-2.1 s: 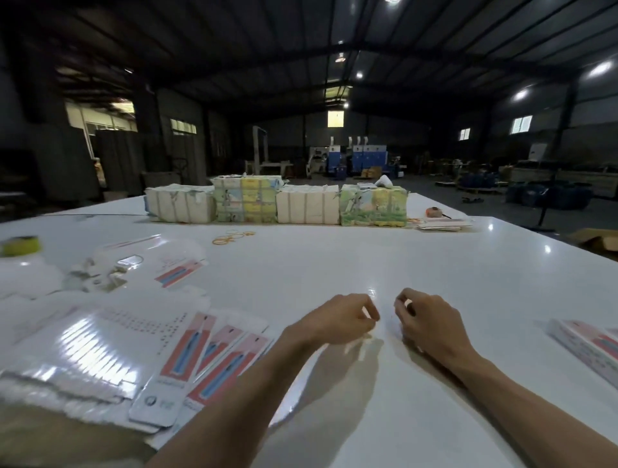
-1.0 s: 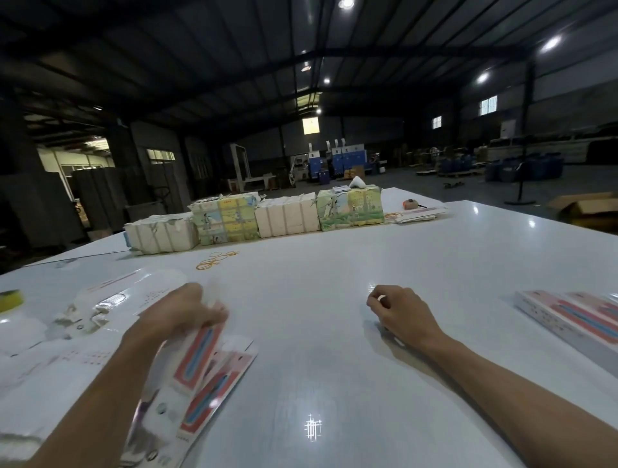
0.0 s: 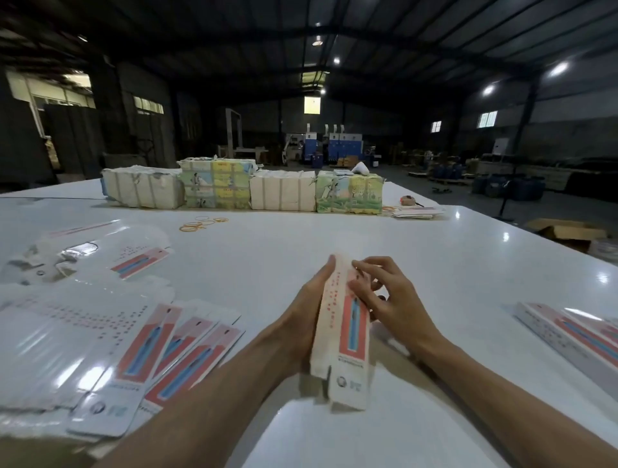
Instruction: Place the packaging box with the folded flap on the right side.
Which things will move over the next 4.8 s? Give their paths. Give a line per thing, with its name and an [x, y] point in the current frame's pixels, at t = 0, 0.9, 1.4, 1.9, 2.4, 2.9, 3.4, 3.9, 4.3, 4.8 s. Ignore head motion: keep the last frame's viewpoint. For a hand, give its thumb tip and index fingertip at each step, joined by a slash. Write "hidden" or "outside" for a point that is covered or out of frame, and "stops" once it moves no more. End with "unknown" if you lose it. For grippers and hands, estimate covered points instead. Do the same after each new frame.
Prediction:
white and pink toothbrush box: [346, 333] [343, 328] [336, 320] [350, 329] [348, 321] [340, 335] [340, 341] [338, 343] stops
left hand: [337, 260]/[364, 285] [350, 266]/[377, 295] [332, 261]/[355, 279] [338, 265]/[361, 289] [382, 283]/[344, 233] [373, 306]/[350, 264] [383, 321]/[362, 271] [380, 325]/[357, 262] [384, 331]/[365, 258] [384, 329]/[364, 263]
right hand: [353, 280]/[350, 268] [373, 261]/[368, 271] [356, 268]/[360, 253] [362, 271]/[363, 243] [367, 263]/[368, 243] [355, 277]/[351, 275] [378, 268]/[369, 265] [376, 266]/[366, 268] [377, 271]/[370, 271] [380, 275]/[366, 272]

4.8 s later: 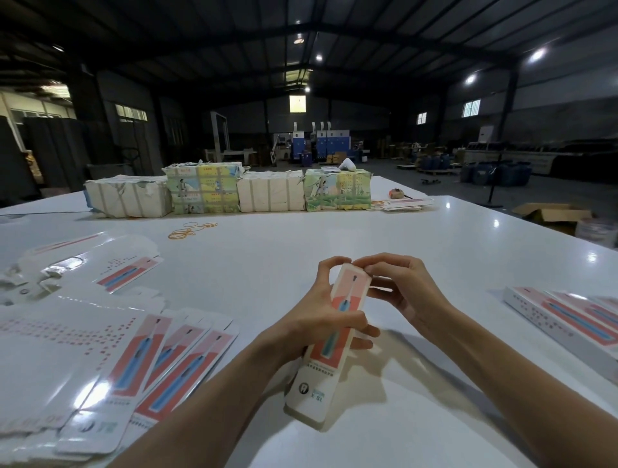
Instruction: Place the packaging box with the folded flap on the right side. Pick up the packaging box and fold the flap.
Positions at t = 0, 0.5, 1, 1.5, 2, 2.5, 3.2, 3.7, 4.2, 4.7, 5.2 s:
white and pink toothbrush box: [329, 344] [332, 340] [362, 347] [369, 350] [360, 336] [360, 308] [577, 361] [575, 331] stops
white and pink toothbrush box: [122, 375] [122, 375] [122, 375] [122, 375] [122, 375] [122, 375] [122, 375] [129, 385] [173, 324] [338, 313] [332, 317]
left hand: [375, 324]/[352, 260] [374, 308]/[351, 259] [335, 270]/[340, 275] [341, 279]/[345, 285] [339, 289]/[330, 277] [338, 283]/[331, 275] [279, 299]/[285, 292] [179, 349]/[139, 324] [209, 283]/[200, 270] [321, 248]/[357, 269] [312, 252]/[342, 282]
right hand: [369, 270]/[355, 268] [360, 267]/[352, 263] [354, 273]/[347, 277] [353, 280]/[350, 292] [347, 282]/[345, 279] [343, 320]/[348, 298] [515, 316]/[512, 286] [358, 293]/[349, 292] [356, 293]/[346, 294] [368, 255]/[369, 231] [333, 260]/[331, 258]

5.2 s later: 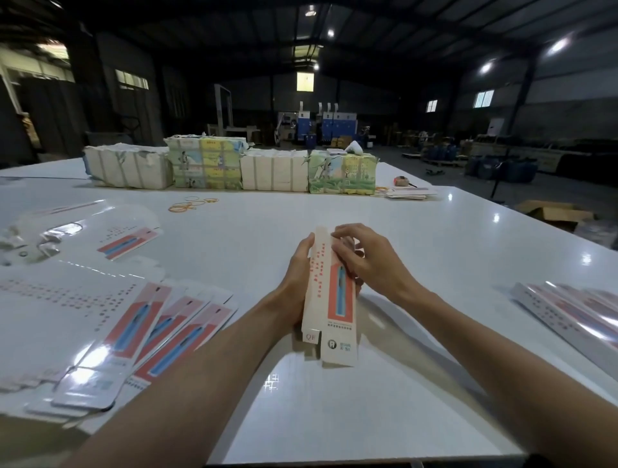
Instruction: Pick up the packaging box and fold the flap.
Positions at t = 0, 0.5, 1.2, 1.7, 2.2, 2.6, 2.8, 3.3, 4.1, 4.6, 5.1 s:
white and pink toothbrush box: [333, 297] [339, 297] [338, 289] [345, 284] [334, 291] [339, 298] [338, 300] [338, 301] [336, 301] [338, 303] [337, 306]
left hand: [316, 233]/[344, 263] [341, 231]/[368, 270] [327, 230]/[321, 222] [375, 260]/[336, 204] [366, 264]/[343, 222] [376, 277]/[353, 226] [377, 274]/[351, 224] [374, 284]/[352, 227] [374, 284]/[356, 222] [376, 285]/[362, 222] [374, 282]/[356, 229]
right hand: [337, 242]/[334, 240] [356, 233]/[350, 246] [348, 232]/[357, 213] [353, 230]/[357, 204] [362, 226]/[354, 222] [373, 228]/[365, 220] [376, 226]/[364, 223] [371, 229]/[365, 232] [372, 231]/[365, 231] [372, 234]/[365, 234] [371, 238]/[363, 238]

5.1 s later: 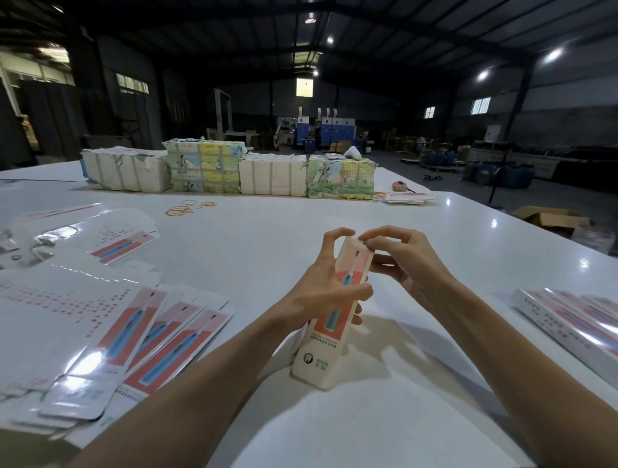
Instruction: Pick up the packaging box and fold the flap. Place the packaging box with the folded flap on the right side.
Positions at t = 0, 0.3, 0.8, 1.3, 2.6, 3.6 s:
white and pink toothbrush box: [334, 313] [328, 310] [334, 311] [337, 273] [540, 316] [540, 316]
left hand: [372, 288]/[354, 234] [363, 284]/[344, 235] [367, 285]/[346, 244] [323, 237]/[323, 239] [329, 274]/[339, 276] [155, 315]/[119, 284]
right hand: [369, 243]/[361, 243] [354, 244]/[350, 243] [355, 246]/[350, 250] [326, 291]/[332, 259] [365, 268]/[365, 272] [367, 276]/[357, 280]

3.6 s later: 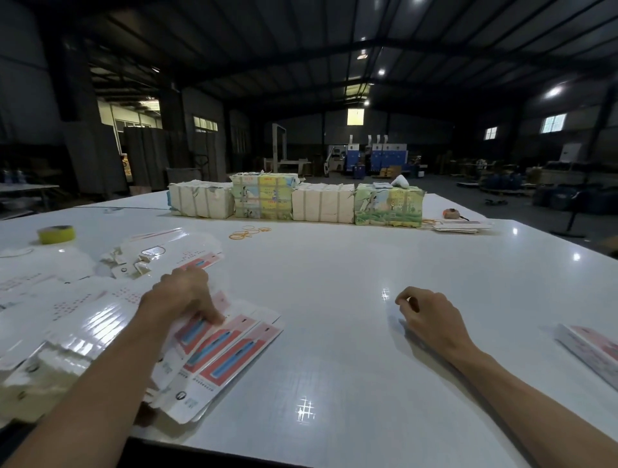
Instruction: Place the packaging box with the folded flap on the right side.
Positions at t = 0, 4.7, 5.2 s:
white and pink toothbrush box: [187, 340] [360, 334] [351, 332]
right hand: [408, 302]/[398, 306] [401, 274]/[392, 272] [392, 280]/[387, 276]

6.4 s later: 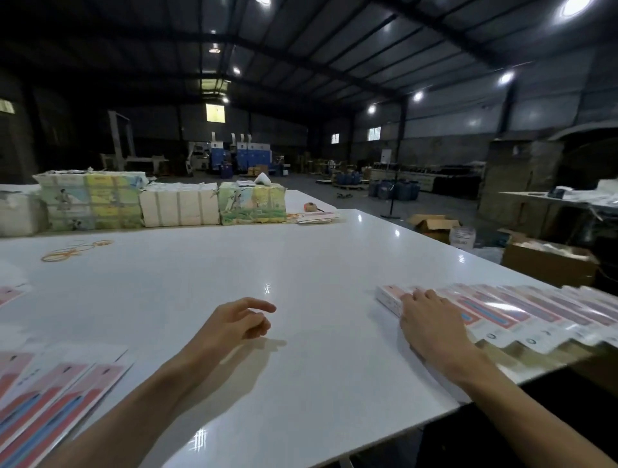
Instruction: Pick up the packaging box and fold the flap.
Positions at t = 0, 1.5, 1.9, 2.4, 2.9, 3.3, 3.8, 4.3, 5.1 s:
white and pink toothbrush box: [410, 317] [398, 314] stops
white and pink toothbrush box: hidden outside outside [226, 322] [232, 336] [234, 335] [216, 321] [239, 316] [231, 331]
left hand: [258, 315]/[274, 313] [26, 386]/outside [38, 355]/[8, 336] [244, 281]/[247, 284] [225, 274]/[262, 294] [235, 274]/[272, 300] [226, 266]/[249, 295] [225, 263]/[223, 242] [265, 304]/[232, 265]
right hand: [409, 310]/[405, 292] [269, 294]/[263, 303] [268, 295]/[262, 303] [262, 268]/[259, 253] [251, 276]/[253, 277] [259, 264]/[254, 275] [253, 263]/[256, 251] [246, 268]/[256, 238] [244, 272]/[241, 267]

